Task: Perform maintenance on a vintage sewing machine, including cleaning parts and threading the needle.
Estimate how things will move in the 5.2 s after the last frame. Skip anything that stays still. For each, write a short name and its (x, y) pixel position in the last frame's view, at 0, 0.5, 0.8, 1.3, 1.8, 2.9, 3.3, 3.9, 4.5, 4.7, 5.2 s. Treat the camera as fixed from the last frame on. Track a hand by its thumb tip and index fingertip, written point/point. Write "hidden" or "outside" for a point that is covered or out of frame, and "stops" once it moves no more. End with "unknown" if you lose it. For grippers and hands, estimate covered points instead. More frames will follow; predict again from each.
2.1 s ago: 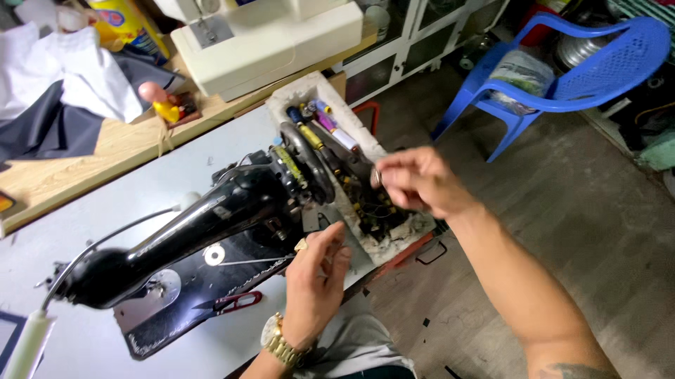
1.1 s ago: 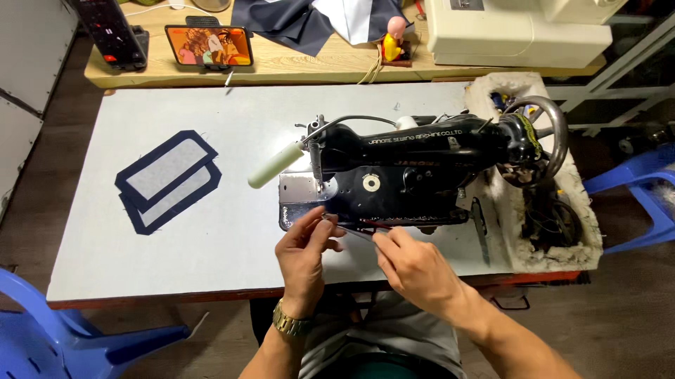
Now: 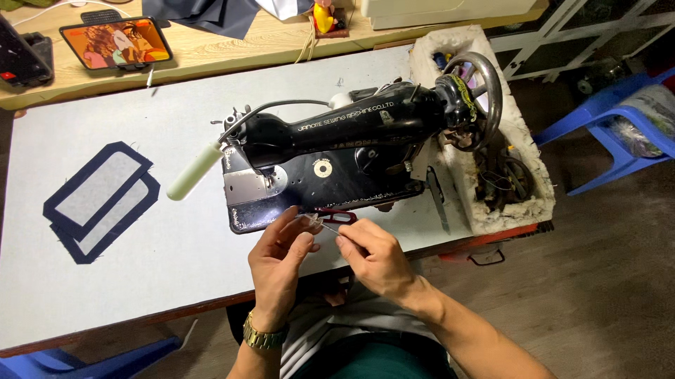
small metal bobbin: (315, 221) (360, 192) (392, 171) (485, 138) (425, 166) (408, 203) (412, 205) (410, 235) (409, 259) (418, 218) (422, 245)
thin metal rod: (329, 228) (358, 185) (379, 154) (482, 120) (414, 159) (443, 222) (455, 228) (402, 196) (394, 269) (408, 219) (416, 243)
left hand: (308, 235)/(297, 210) (273, 212)/(277, 200) (358, 207)/(370, 220) (318, 217)/(324, 219) (415, 204)/(425, 188) (396, 200)/(416, 196) (393, 198)/(413, 192) (388, 204)/(413, 203) (399, 239)/(397, 235) (409, 262)/(407, 263) (412, 259)/(407, 265)

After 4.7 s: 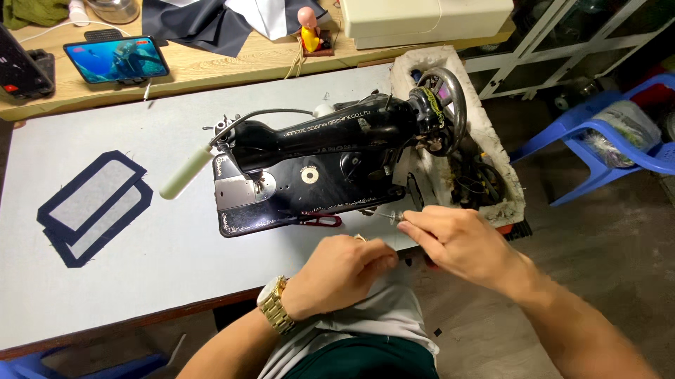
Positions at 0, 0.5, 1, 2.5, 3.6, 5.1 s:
small metal bobbin: (395, 218) (400, 243) (427, 192) (431, 165) stops
thin metal rod: (382, 215) (386, 240) (416, 186) (437, 168) stops
left hand: (387, 259)/(386, 260) (390, 256)/(386, 262) (423, 236)/(425, 246) (406, 198)/(416, 203) (407, 198)/(417, 203) (413, 206)/(424, 214)
right hand: (404, 230)/(395, 231) (409, 246)/(411, 253) (434, 196)/(427, 199) (436, 168)/(431, 167) (438, 167)/(433, 169) (438, 176)/(433, 169)

